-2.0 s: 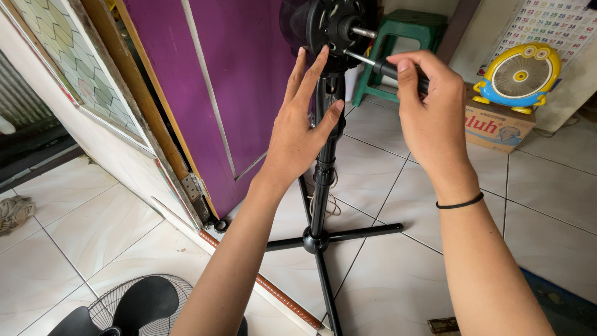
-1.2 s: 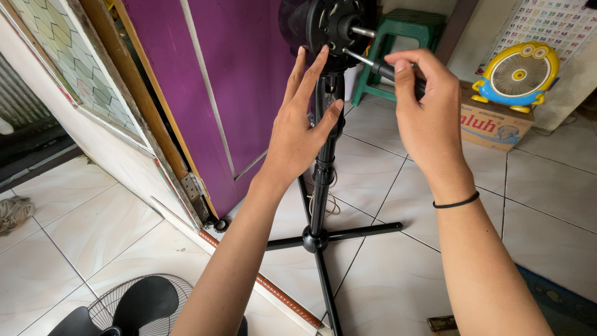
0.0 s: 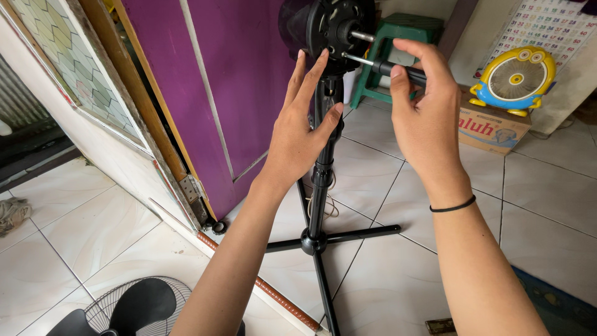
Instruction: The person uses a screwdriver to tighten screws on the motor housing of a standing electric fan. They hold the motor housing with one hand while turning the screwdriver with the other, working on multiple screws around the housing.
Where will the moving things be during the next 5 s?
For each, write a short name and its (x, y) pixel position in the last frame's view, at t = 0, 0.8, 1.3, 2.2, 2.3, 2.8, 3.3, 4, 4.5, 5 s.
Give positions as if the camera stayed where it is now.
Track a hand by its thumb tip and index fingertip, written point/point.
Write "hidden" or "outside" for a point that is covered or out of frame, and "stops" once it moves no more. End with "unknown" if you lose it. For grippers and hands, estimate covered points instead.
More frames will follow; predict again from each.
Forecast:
left hand: (346, 106)/(323, 51) (347, 108)/(324, 53) (346, 109)/(324, 53) (343, 110)/(325, 55) (342, 110)/(325, 54) (342, 110)/(330, 62) stops

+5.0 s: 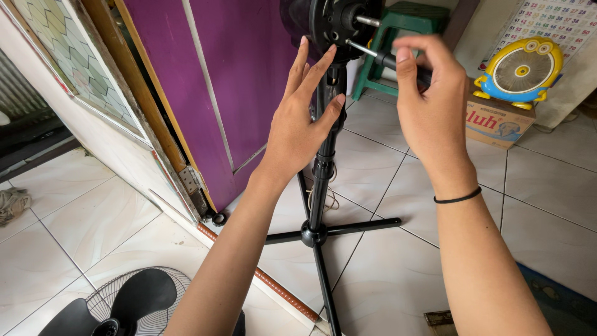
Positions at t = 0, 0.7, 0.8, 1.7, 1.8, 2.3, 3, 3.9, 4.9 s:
right hand: (395, 56)/(395, 49) (396, 56)/(403, 35) (395, 54)/(400, 38) (395, 56)/(396, 47) (396, 53)/(394, 51) (393, 55)/(391, 51) (392, 56)/(392, 47) (392, 55)/(387, 50) (397, 55)/(393, 47)

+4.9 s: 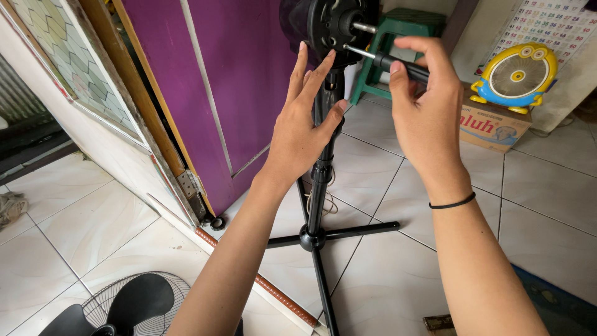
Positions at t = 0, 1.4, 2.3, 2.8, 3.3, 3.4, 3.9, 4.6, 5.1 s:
black-handled screwdriver: (385, 62) (386, 63) (382, 66) (384, 66) (384, 66) (379, 63) (377, 64) (381, 71) (381, 74)
black standing fan: (326, 146) (328, 145) (321, 148) (312, 153) (312, 155) stops
right hand: (396, 60)/(392, 53) (393, 65)/(395, 49) (386, 73)/(388, 70) (372, 76)/(380, 69) (387, 62)/(379, 45) (386, 57)/(384, 40) (380, 58)/(384, 50) (375, 78)/(391, 73) (364, 80)/(363, 58)

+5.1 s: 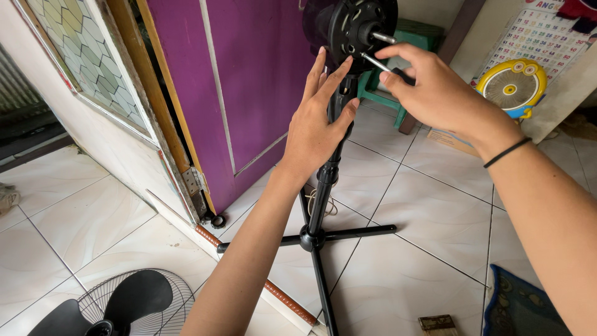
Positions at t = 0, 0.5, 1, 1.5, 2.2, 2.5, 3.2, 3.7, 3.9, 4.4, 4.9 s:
black-handled screwdriver: (397, 75) (392, 75) (397, 81) (401, 81) (393, 106) (352, 137) (359, 166) (353, 163) (352, 159) (349, 160) (346, 164)
black standing fan: (335, 150) (333, 151) (333, 151) (335, 151) (515, 277) stops
left hand: (359, 103)/(350, 59) (361, 106)/(351, 62) (361, 105)/(351, 61) (360, 105)/(353, 61) (330, 108)/(322, 63) (281, 134)/(275, 90) (274, 147)/(268, 111) (307, 158)/(305, 133) (318, 157)/(314, 134) (319, 158)/(314, 136) (308, 162)/(303, 140)
right hand: (381, 80)/(380, 59) (378, 79)/(367, 58) (376, 72)/(369, 61) (381, 72)/(371, 61) (388, 112)/(381, 87) (347, 140)/(341, 115) (350, 168)/(342, 145) (348, 164)/(341, 144) (347, 160)/(342, 142) (342, 159)/(335, 140) (341, 164)/(333, 144)

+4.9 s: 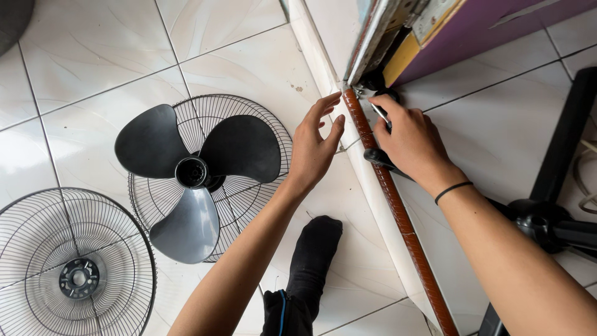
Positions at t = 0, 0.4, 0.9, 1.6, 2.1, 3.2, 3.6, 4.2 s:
black-handled screwdriver: (387, 122) (398, 141) (402, 119) (410, 151) (396, 154) stops
black standing fan: (576, 233) (576, 233) (576, 233) (576, 233) (379, 131) (381, 135) (384, 138) (374, 145)
left hand: (344, 117)/(340, 95) (338, 120)/(333, 100) (331, 99)/(329, 74) (364, 137)/(361, 107) (396, 71)/(370, 27) (396, 68)/(376, 35) (404, 70)/(372, 43) (404, 63)/(361, 38)
right hand: (381, 122)/(374, 101) (385, 140)/(381, 110) (388, 122)/(385, 82) (396, 148)/(404, 116) (384, 152)/(391, 119) (384, 153)/(386, 121) (380, 154)/(380, 131) (384, 158)/(384, 141)

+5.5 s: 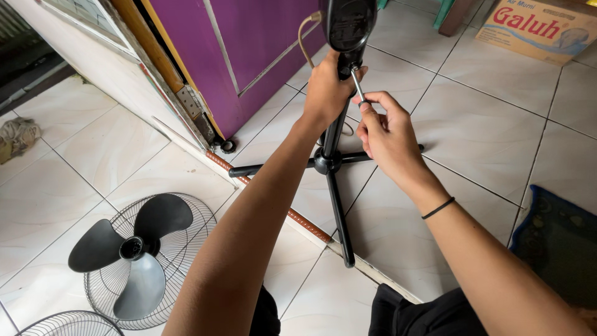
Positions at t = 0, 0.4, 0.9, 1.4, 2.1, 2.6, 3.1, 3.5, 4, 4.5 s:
black-handled screwdriver: (366, 106) (362, 108) (372, 104) (373, 105) (375, 97) (375, 92) (380, 91) (379, 90) (374, 92) (372, 91)
black standing fan: (345, 79) (349, 70) (348, 78) (349, 78) (349, 77) (352, 70) (355, 70) (353, 71) (349, 71) (345, 72)
left hand: (366, 69)/(350, 57) (369, 71)/(353, 58) (367, 75)/(350, 66) (369, 75)/(352, 65) (361, 79)/(352, 54) (362, 71)/(349, 39) (365, 73)/(349, 33) (363, 72)/(356, 43) (363, 72)/(353, 46) (353, 79)/(344, 39)
right hand: (362, 107)/(353, 107) (358, 111)/(353, 112) (368, 104)/(361, 106) (370, 104)/(362, 106) (381, 88)/(357, 81) (384, 81)/(357, 75) (386, 80)/(360, 73) (384, 80)/(360, 74) (379, 81)/(356, 75) (375, 80)/(356, 77)

